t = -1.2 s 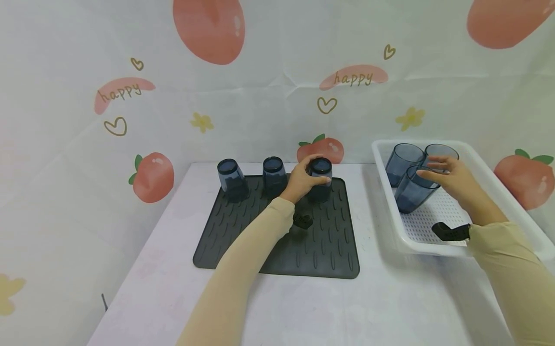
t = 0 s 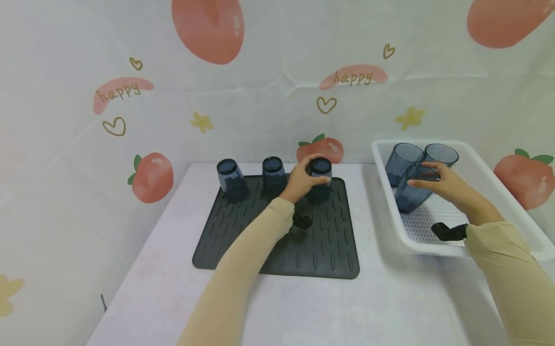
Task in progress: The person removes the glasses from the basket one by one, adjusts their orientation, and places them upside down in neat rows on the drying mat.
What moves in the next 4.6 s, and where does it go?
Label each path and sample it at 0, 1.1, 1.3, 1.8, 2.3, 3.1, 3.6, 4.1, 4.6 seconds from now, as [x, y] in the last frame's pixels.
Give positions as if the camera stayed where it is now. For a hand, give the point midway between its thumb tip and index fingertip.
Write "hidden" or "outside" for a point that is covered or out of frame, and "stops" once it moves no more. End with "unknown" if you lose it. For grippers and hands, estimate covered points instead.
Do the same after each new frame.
blue translucent glass: [415, 189] [415, 190] [415, 190] [416, 190] [420, 195] [431, 188] [441, 175] [432, 168] [417, 170]
right hand: [418, 171] [416, 173] [416, 175] [418, 177] [423, 184] [439, 176] [452, 163] [452, 160] [431, 163]

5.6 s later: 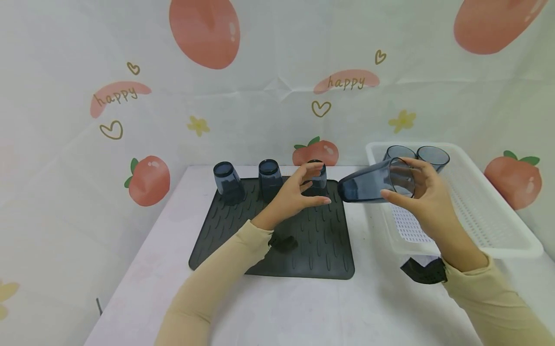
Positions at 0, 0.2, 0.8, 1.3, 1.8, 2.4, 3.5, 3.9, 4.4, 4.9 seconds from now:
blue translucent glass: [376, 182] [371, 185] [356, 195] [351, 198] [342, 202] [337, 203] [317, 206] [305, 205] [284, 205] [253, 201]
left hand: [323, 181] [327, 189] [335, 202] [332, 205] [322, 205] [316, 196] [309, 193] [299, 193] [278, 193] [246, 189]
right hand: [390, 177] [386, 182] [371, 191] [367, 194] [362, 201] [353, 211] [347, 233] [343, 247] [339, 257] [339, 257]

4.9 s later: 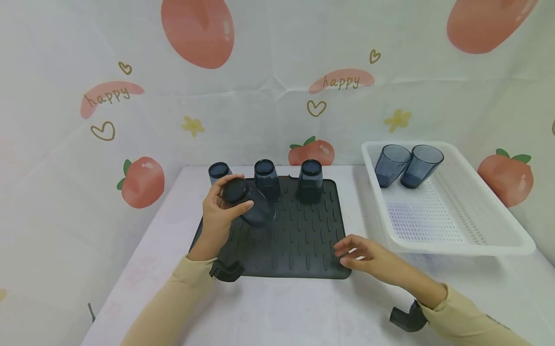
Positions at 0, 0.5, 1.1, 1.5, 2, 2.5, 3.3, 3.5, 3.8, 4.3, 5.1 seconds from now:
blue translucent glass: [249, 202] [221, 204] [212, 214] stops
left hand: [242, 190] [213, 191] [207, 199] [207, 202] stops
right hand: [336, 257] [339, 255] [340, 253] [340, 255] [339, 257] [339, 255] [342, 244] [344, 236] [353, 211] [377, 159] [424, 125]

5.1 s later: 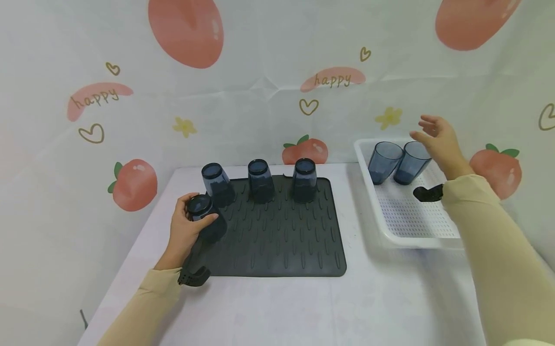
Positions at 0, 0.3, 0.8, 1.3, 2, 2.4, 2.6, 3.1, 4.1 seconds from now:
blue translucent glass: [413, 163] [413, 163] [412, 162] [411, 162] [410, 163] [411, 166] [412, 169] [415, 181] [413, 171]
right hand: [415, 121] [418, 131] [422, 144] [419, 147] [417, 148] [416, 152] [417, 156] [417, 170] [421, 158]

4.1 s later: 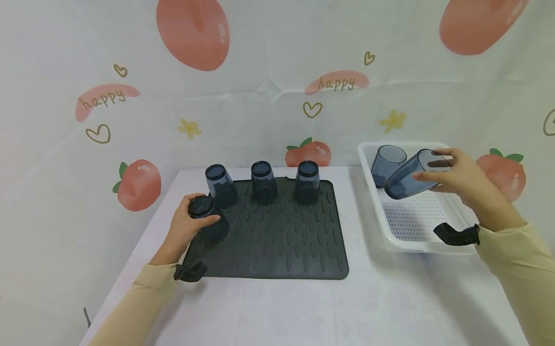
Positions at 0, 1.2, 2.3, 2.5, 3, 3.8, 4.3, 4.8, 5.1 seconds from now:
blue translucent glass: [416, 175] [389, 170] [356, 187] [351, 191] [338, 197] [327, 204] [321, 209] [316, 212] [307, 211]
left hand: [206, 205] [226, 180] [286, 191] [295, 194] [305, 202] [309, 208] [298, 206] [302, 197] [299, 194]
right hand: [424, 162] [401, 165] [365, 180] [360, 183] [350, 191] [344, 200] [336, 215] [323, 226] [324, 228]

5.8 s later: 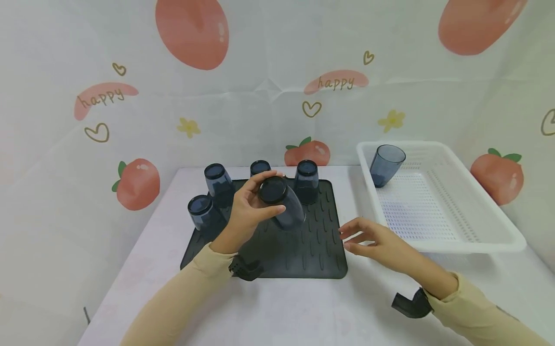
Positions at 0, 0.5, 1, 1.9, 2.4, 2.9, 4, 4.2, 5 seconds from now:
blue translucent glass: [283, 203] [254, 199] [253, 216] [255, 221] stops
left hand: [277, 190] [248, 186] [252, 201] [254, 208] stops
right hand: [342, 240] [339, 253] [339, 259] [338, 260] [338, 261] [336, 262] [353, 235] [357, 220] [388, 140]

